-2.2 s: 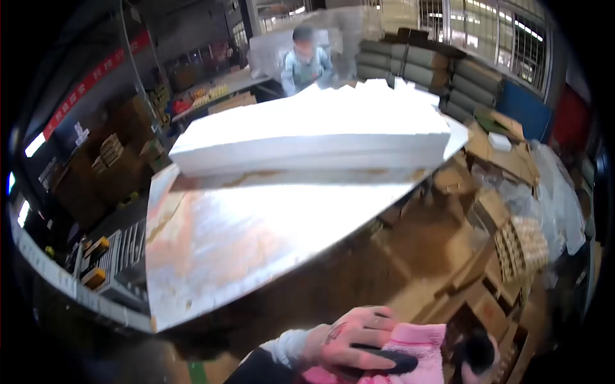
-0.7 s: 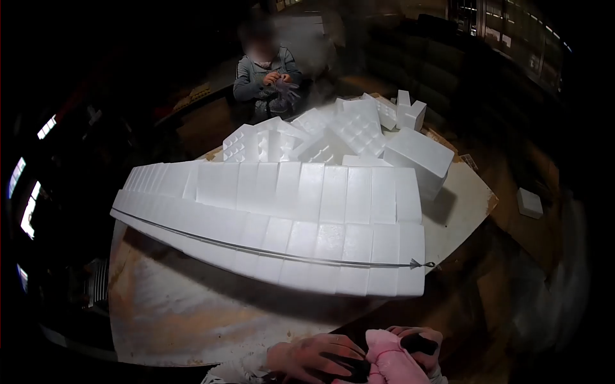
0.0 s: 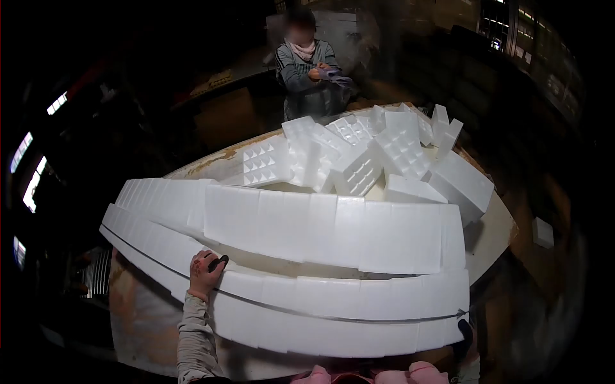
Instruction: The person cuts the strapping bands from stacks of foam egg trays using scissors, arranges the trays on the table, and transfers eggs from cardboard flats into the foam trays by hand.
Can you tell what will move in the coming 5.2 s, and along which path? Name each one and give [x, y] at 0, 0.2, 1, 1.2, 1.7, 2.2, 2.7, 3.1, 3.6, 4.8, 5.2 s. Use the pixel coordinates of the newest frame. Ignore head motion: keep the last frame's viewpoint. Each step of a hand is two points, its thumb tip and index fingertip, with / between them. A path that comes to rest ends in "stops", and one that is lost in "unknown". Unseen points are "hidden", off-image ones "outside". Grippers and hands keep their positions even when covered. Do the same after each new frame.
long stack of white foam trays: [288, 307] [285, 318] [329, 301] [329, 301] [329, 301] [329, 301] [295, 270] [272, 266] [264, 281] stops
long stack of white foam trays: [293, 226] [293, 226] [297, 222] [330, 224] [330, 225] [295, 217] [176, 217] stops
grey strapping bands: [288, 311] [302, 323] [400, 287] [400, 287] [400, 287] [400, 152] [390, 196] [352, 216] [354, 199] [452, 206] [319, 185]
small scissors: hidden hidden [401, 235] [408, 232] [412, 239] [410, 166] [434, 209] [429, 216] [454, 199] [448, 223] hidden
left hand: [224, 264]/[216, 261] [193, 272]/[191, 269] [396, 190]/[376, 175] [398, 195]/[386, 185] [410, 208]/[402, 194] [402, 212]/[378, 177] [398, 271]/[395, 235] [407, 262]/[397, 236] [413, 219]/[413, 195] [439, 230]/[415, 183] [250, 152]/[263, 135]
right hand: [460, 321]/[453, 313] [438, 321]/[436, 306] [400, 230]/[399, 231] [409, 231]/[403, 232] [409, 233]/[407, 236] [410, 167]/[403, 156] [436, 218]/[429, 207] [429, 221]/[427, 213] [458, 199]/[452, 204] [449, 221]/[438, 210] [411, 291]/[408, 269]

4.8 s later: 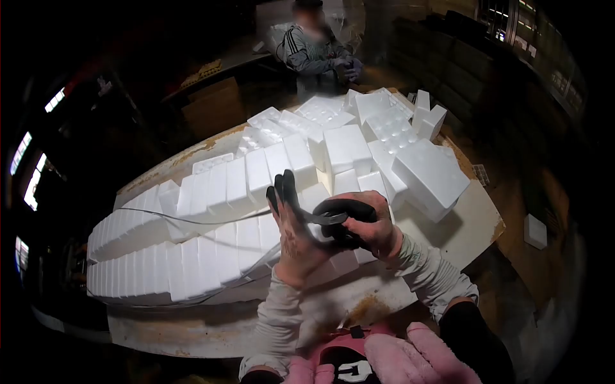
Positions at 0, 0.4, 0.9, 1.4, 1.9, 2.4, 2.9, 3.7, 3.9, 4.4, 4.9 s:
grey strapping bands: [259, 216] [240, 181] [148, 326] outside [146, 374] [130, 328] [96, 313] [84, 318] [82, 314] [80, 305] [73, 306]
small scissors: [334, 226] hidden hidden hidden hidden [161, 345] [105, 322] hidden hidden hidden hidden
white foam egg tray: hidden hidden hidden hidden hidden [100, 267] [100, 267] [100, 267] [100, 267] [96, 270] [82, 281]
left hand: [345, 231]/[294, 183] [167, 161]/[178, 146] [111, 327]/[112, 324] unknown
right hand: [336, 224]/[322, 211] [337, 287]/[329, 265] [405, 283]/[416, 259] [293, 329]/[283, 317] [191, 368]/[181, 353] [160, 347]/[161, 342] [104, 326]/[106, 324] [69, 305]/[67, 302] [88, 299]/[87, 297] [98, 285]/[97, 282] [81, 277]/[81, 273]

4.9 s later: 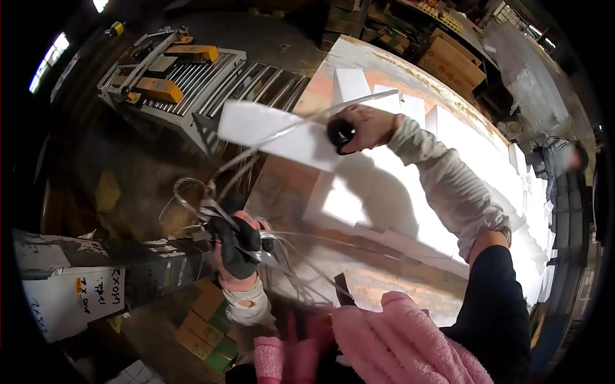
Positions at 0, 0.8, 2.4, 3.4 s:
grey strapping bands: [221, 216] [295, 199] [296, 333] hidden
white foam egg tray: [279, 134] [467, 155] hidden [506, 203]
left hand: [215, 219]/[240, 226] [292, 210]/[295, 197] [288, 342]/[292, 339] [459, 256]/[457, 238]
right hand: [345, 151]/[333, 132] [519, 171]/[514, 168] [362, 163]/[353, 152] [440, 346]/[437, 346]

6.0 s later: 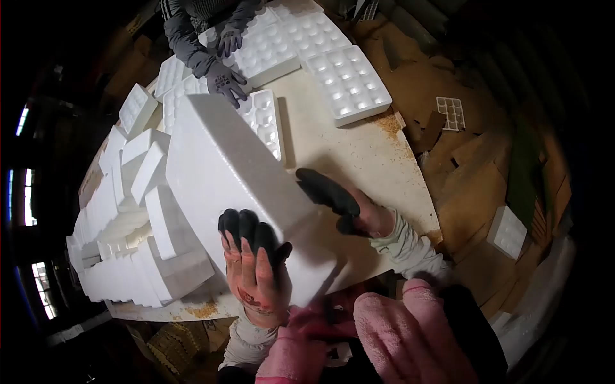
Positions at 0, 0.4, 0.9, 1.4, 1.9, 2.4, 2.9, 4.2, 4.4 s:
white foam egg tray: [245, 192] [411, 123] [380, 154] [357, 159] stops
white foam egg tray: hidden [250, 200] [250, 200] [264, 211] [433, 190] [423, 157] [415, 141] stops
white foam egg tray: hidden [201, 193] [201, 193] [212, 211] [227, 208] [286, 181] [293, 178] stops
white foam egg tray: hidden [288, 268] [288, 268] [288, 268] [288, 268] [288, 268] [294, 283] [394, 271] [394, 271]
white foam egg tray: [261, 125] [261, 125] [274, 108] [232, 134] stops
left hand: [279, 247]/[263, 234] [321, 246]/[306, 208] [283, 133]/[280, 125] [226, 223]/[191, 217] [208, 254]/[183, 228] [253, 203]/[249, 186] [258, 271]/[242, 259] [178, 288]/[158, 287] [173, 292]/[155, 288]
right hand: [327, 208]/[314, 169] [420, 191]/[417, 176] [391, 200]/[389, 191] [302, 247]/[313, 201] [480, 223]/[465, 211] [464, 181]/[454, 175] [423, 211]/[421, 209] [241, 270]/[237, 255] [189, 269]/[200, 256]

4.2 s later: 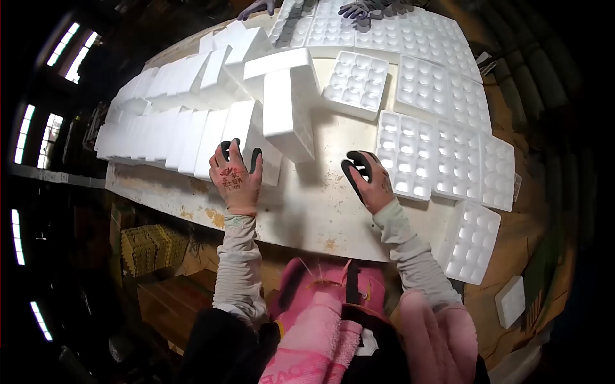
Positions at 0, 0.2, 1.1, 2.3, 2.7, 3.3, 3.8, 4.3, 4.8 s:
white foam egg tray: [469, 241] [469, 241] [488, 241] [469, 241] stops
white foam egg tray: [286, 113] [279, 115] [436, 244] [427, 239] stops
white foam egg tray: [252, 134] [252, 147] [377, 233] [377, 224] stops
white foam egg tray: hidden hidden [246, 175] [220, 186] [293, 203] [307, 131] stops
white foam egg tray: hidden hidden hidden [189, 148] [189, 148] [234, 222] [302, 210] stops
white foam egg tray: hidden hidden hidden [186, 145] [186, 145] [186, 145] [186, 145] [183, 151] [245, 138]
white foam egg tray: [357, 84] [357, 84] [357, 84] [292, 96] [264, 96] [264, 96] hidden hidden hidden
left hand: [262, 156]/[241, 141] [239, 164]/[225, 147] [364, 194]/[370, 182] [191, 216]/[176, 184] [207, 183]/[207, 157] [208, 189]/[217, 171] [216, 172]/[217, 159] [166, 143]/[164, 136] [160, 158]/[155, 144]
right hand: [351, 173]/[356, 157] [288, 147]/[302, 144] [463, 242]/[476, 231] [296, 97]/[304, 87] [301, 184]/[319, 168] [260, 277]/[248, 262] [290, 259]/[294, 235] [178, 167]/[189, 151] [246, 176]/[245, 166]

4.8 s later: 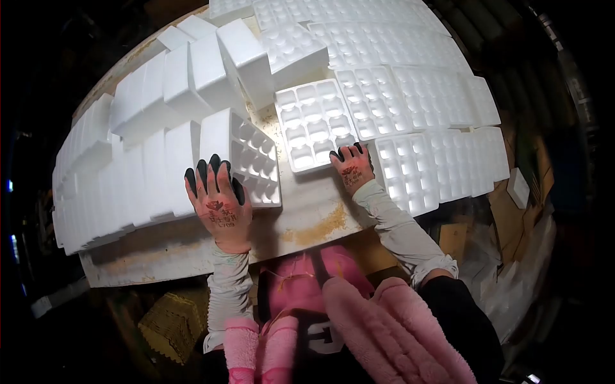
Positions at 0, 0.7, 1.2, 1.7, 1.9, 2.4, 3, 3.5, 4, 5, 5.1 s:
white foam egg tray: [315, 125] [304, 109] [304, 109] [304, 109] [304, 109] [304, 109] [304, 109] hidden hidden hidden hidden
white foam egg tray: [240, 158] [353, 201] stops
white foam egg tray: [245, 62] [245, 62] [238, 60] [237, 1] [216, 16] [225, 29] stops
white foam egg tray: [211, 72] [211, 72] [184, 49] [135, 44] [130, 47] [113, 69] [109, 66] [173, 59] [276, 101] [149, 161] [149, 161]
white foam egg tray: [293, 53] [293, 53] [293, 53] [293, 53] [293, 53] [232, 106] [223, 54] [211, 59] [186, 71] stops
white foam egg tray: [183, 168] [183, 168] [183, 168] [183, 168] [183, 168] [183, 168] [183, 168] [177, 187] [172, 210] [262, 199] [280, 194]
left hand: [237, 187]/[221, 165] [328, 168]/[334, 153] [201, 93]/[205, 76] [125, 98]/[116, 85] [106, 108]/[96, 93] [90, 130]/[79, 114] [85, 132]/[73, 117] [211, 145]/[208, 126] [187, 255]/[139, 221] [259, 272]/[228, 228] [261, 280]/[235, 236]
right hand: [343, 166]/[337, 156] [367, 253]/[358, 236] [264, 50]/[267, 47] [271, 17]/[262, 14] [249, 35]/[241, 32] [261, 119]/[239, 105] [193, 87]/[207, 82] [250, 73]/[271, 50] [318, 113]/[336, 85] [243, 304]/[226, 234] [258, 301]/[246, 237]

